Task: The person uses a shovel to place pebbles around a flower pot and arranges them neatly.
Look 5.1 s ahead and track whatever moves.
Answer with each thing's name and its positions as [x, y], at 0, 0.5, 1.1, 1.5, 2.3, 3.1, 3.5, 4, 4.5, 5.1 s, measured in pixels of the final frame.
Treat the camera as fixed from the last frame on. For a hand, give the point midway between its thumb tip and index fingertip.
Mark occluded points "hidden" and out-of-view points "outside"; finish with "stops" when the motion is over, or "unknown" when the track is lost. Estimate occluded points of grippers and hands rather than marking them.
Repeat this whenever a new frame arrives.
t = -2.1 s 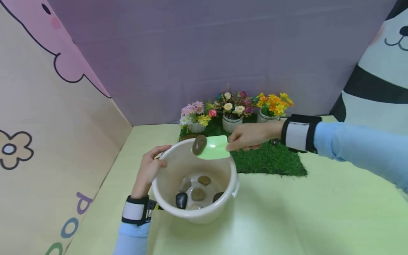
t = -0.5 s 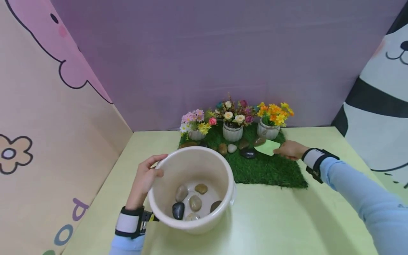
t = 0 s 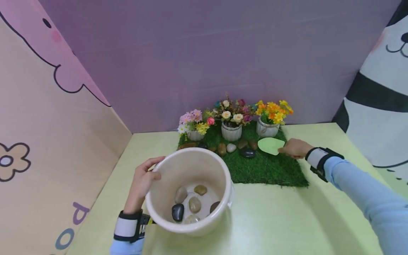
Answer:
green shovel with wooden handle: [272, 146] [268, 141] [201, 155] [192, 182] [187, 206] [179, 187] [189, 161] [216, 136] [244, 156] [242, 156]
pale beige round pebble: [191, 220] [191, 220] [191, 220] [191, 220] hidden [165, 192] [175, 163] [204, 135] [234, 153] [232, 151]
right hand: [284, 153] [282, 149] [222, 154] [200, 172] [200, 197] [200, 181] [209, 161] [235, 140] [255, 161] [252, 163]

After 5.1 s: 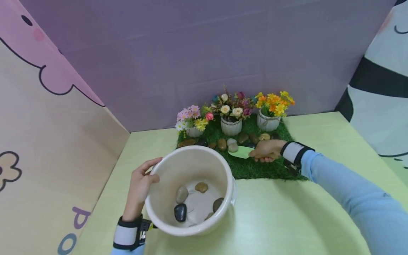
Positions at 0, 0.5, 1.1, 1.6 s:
green shovel with wooden handle: [243, 152] [245, 156] [246, 156] [196, 148]
right hand: [254, 159] [257, 162] [257, 162] [219, 151]

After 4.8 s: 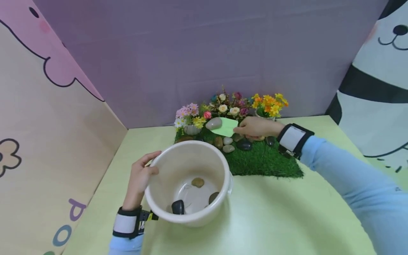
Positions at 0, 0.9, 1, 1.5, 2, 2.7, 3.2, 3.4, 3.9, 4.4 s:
green shovel with wooden handle: [225, 127] [228, 131] [227, 130] [225, 131] [222, 132] [205, 124] [184, 172] [184, 179] [207, 184] [203, 199]
gray oval pebble: [214, 123] [217, 128] [216, 127] [215, 130] [210, 138] stops
yellowish tan pebble: [198, 182] [198, 182] [198, 182] [198, 182] [198, 182] [198, 182] [198, 182] [198, 182] [200, 195] [203, 210]
right hand: [240, 135] [241, 139] [239, 138] [236, 138] [232, 139] [222, 132] [196, 161] [193, 164] [204, 171] [212, 184]

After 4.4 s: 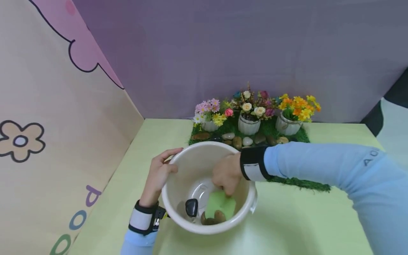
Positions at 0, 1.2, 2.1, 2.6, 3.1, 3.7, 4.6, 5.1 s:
green shovel with wooden handle: [221, 205] [201, 173] [243, 131] [235, 150] [231, 147] [233, 152] [234, 139] [244, 134]
yellowish tan pebble: [219, 216] [186, 180] [233, 132] [227, 138] [221, 144] [225, 144] stops
right hand: [231, 189] [223, 163] [261, 138] [245, 157] [236, 156] [239, 161] [245, 153] [255, 154]

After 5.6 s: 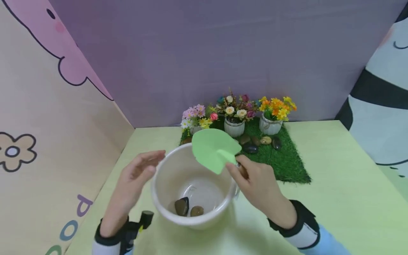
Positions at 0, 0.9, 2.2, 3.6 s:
green shovel with wooden handle: [216, 151] [202, 193] [167, 147] [167, 147]
left hand: [167, 160] [193, 185] [160, 146] [180, 204]
right hand: [233, 167] [214, 192] [244, 223] [233, 203]

